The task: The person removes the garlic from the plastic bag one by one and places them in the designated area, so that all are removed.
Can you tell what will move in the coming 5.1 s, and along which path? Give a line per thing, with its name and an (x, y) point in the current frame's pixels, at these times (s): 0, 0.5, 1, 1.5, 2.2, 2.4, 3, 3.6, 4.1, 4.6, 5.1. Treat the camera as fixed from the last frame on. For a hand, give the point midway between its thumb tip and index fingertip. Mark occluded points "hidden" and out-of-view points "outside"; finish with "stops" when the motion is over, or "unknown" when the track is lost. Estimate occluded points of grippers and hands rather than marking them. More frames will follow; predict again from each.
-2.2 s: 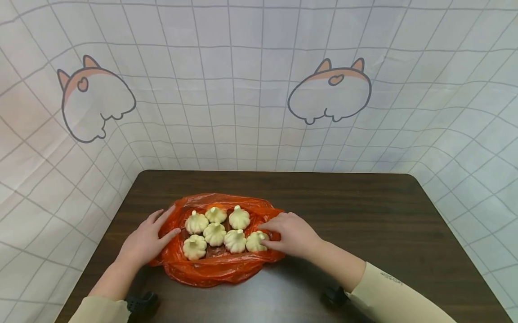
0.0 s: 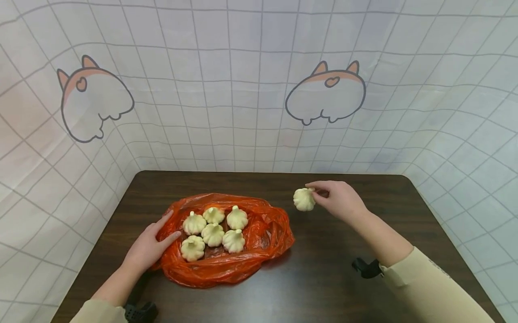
white garlic bulb: (304, 199) (307, 211) stops
white garlic bulb: (234, 241) (234, 241) (234, 241) (234, 241) (234, 241) (234, 241) (234, 241) (235, 241) (240, 230) (274, 206) (328, 198)
right hand: (305, 190) (306, 200) (305, 201) (303, 195) (286, 198) (272, 204) (243, 226) (238, 230) (244, 218) (279, 196) (332, 187)

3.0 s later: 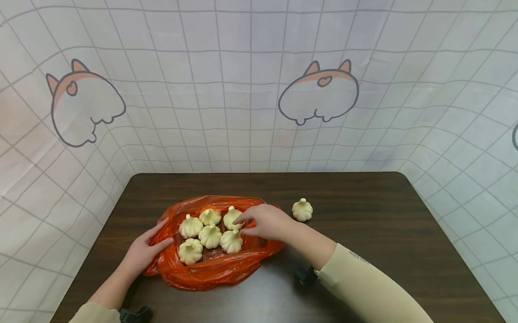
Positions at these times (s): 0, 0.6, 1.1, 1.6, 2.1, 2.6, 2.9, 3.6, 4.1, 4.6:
white garlic bulb: (231, 241) (231, 242) (235, 231) (269, 206) (322, 197) (327, 204) (325, 211) stops
right hand: (239, 227) (234, 231) (239, 219) (274, 196) (327, 186) (329, 195) (326, 201) (324, 199) (323, 195) (302, 189)

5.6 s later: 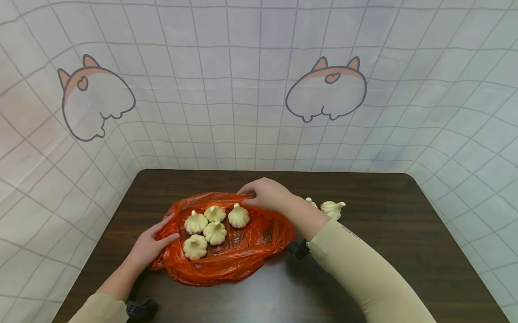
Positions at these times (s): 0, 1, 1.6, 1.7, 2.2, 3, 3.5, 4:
white garlic bulb: (238, 216) (238, 215) (240, 201) (244, 197) (288, 182) (352, 189) (350, 207) (346, 208)
right hand: (241, 198) (237, 206) (242, 189) (246, 186) (291, 171) (357, 179) (352, 197) (347, 198)

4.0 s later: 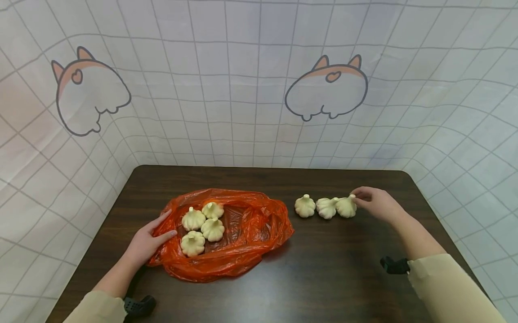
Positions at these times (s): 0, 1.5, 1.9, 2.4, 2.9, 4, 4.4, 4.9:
white garlic bulb: (213, 230) (213, 230) (213, 230) (213, 230) (213, 230) (218, 221) (237, 209) (291, 203)
right hand: (346, 196) (326, 183) (284, 187) (236, 200) (218, 214) (222, 210) (242, 199) (296, 195)

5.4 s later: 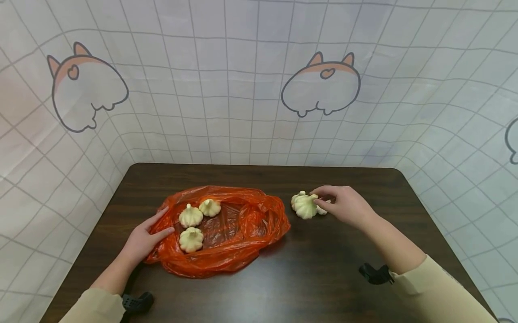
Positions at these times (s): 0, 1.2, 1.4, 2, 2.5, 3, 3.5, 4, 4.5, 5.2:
white garlic bulb: (306, 207) (305, 224) stops
right hand: (310, 199) (306, 216) (306, 217) (309, 210) (284, 197) (241, 188) (211, 193) (206, 202) (207, 203) (218, 199)

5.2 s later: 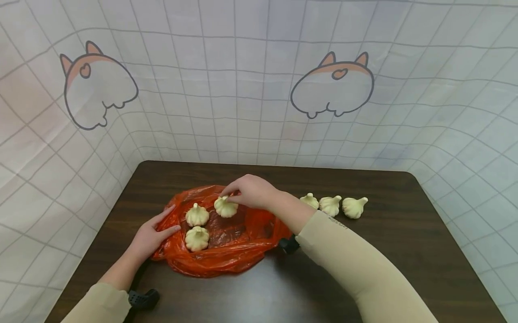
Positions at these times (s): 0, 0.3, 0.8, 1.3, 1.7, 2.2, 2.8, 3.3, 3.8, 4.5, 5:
white garlic bulb: (226, 206) (240, 201) (274, 195) (323, 206) (346, 213) (342, 226) stops
right hand: (224, 199) (240, 193) (275, 188) (325, 198) (348, 204) (342, 215) (338, 217) (342, 209) (317, 201) (249, 203) (209, 220)

